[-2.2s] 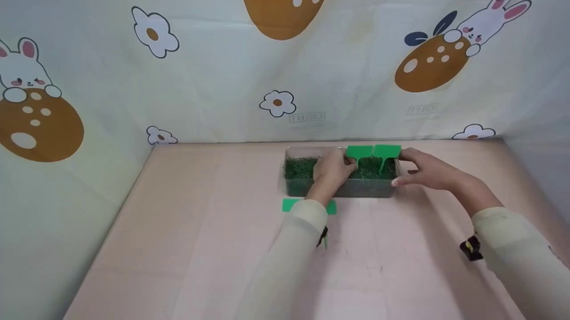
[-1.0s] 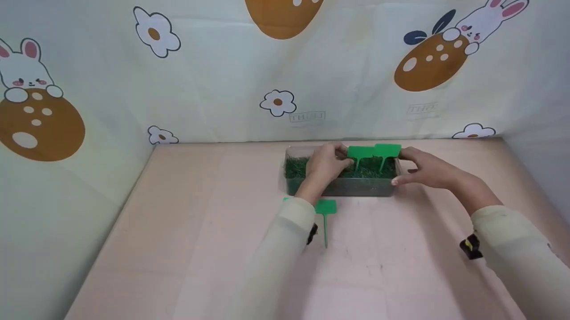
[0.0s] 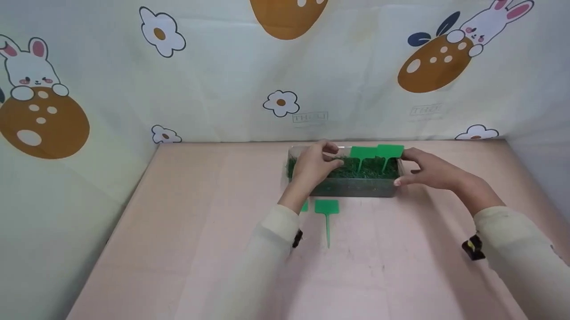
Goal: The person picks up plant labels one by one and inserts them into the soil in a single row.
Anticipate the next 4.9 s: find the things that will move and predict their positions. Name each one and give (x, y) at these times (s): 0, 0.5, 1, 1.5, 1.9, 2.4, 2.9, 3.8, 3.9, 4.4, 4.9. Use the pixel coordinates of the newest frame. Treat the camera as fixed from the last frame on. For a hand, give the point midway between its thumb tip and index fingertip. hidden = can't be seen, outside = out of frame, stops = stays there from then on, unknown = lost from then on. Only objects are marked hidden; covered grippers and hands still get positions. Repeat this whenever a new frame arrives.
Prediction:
green T-shaped plant label: (327, 208) (327, 208) (327, 208) (327, 208) (327, 208) (327, 208) (329, 209) (330, 209) (331, 209) (339, 202) (346, 187)
left hand: (338, 158) (341, 162) (340, 175) (336, 190) (333, 204) (327, 214) (326, 220) (323, 234) (324, 234) (330, 227) (339, 213)

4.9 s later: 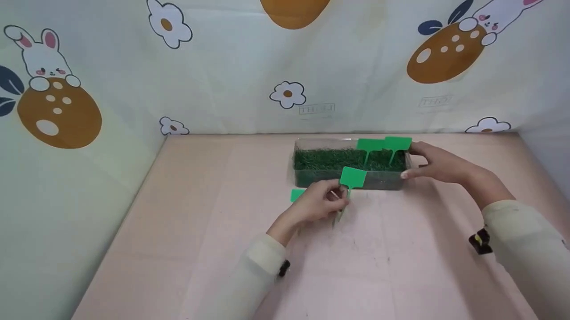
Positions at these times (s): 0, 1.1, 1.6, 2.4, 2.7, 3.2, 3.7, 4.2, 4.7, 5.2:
green T-shaped plant label: (353, 179) (357, 163) (355, 150) (353, 137) (349, 137) (342, 135) (345, 140) stops
left hand: (345, 204) (346, 178) (346, 166) (345, 152) (342, 152) (338, 149) (342, 154) (338, 155) stops

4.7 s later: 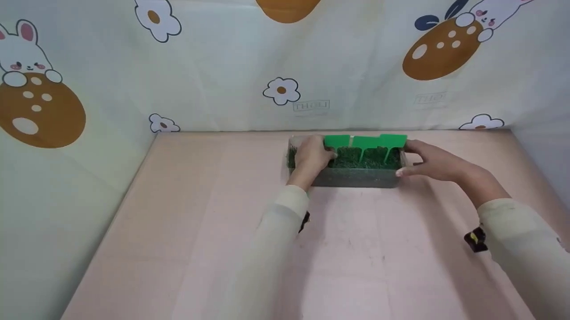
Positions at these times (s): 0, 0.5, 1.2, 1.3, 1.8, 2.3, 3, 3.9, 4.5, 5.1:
left hand: (331, 156) (332, 157) (326, 147) (324, 144) (320, 138) (319, 137) (316, 156) (308, 192) (295, 208) (289, 216)

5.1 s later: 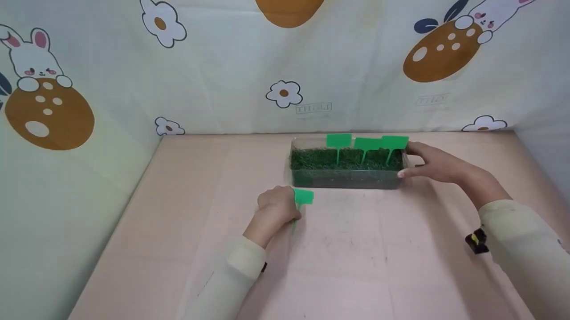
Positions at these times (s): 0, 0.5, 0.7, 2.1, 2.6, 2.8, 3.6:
green T-shaped plant label: (302, 198) (318, 201) (317, 200) (307, 134) (303, 126) (304, 131) (303, 138)
left hand: (292, 217) (299, 219) (302, 216) (302, 154) (302, 142) (304, 144) (303, 151)

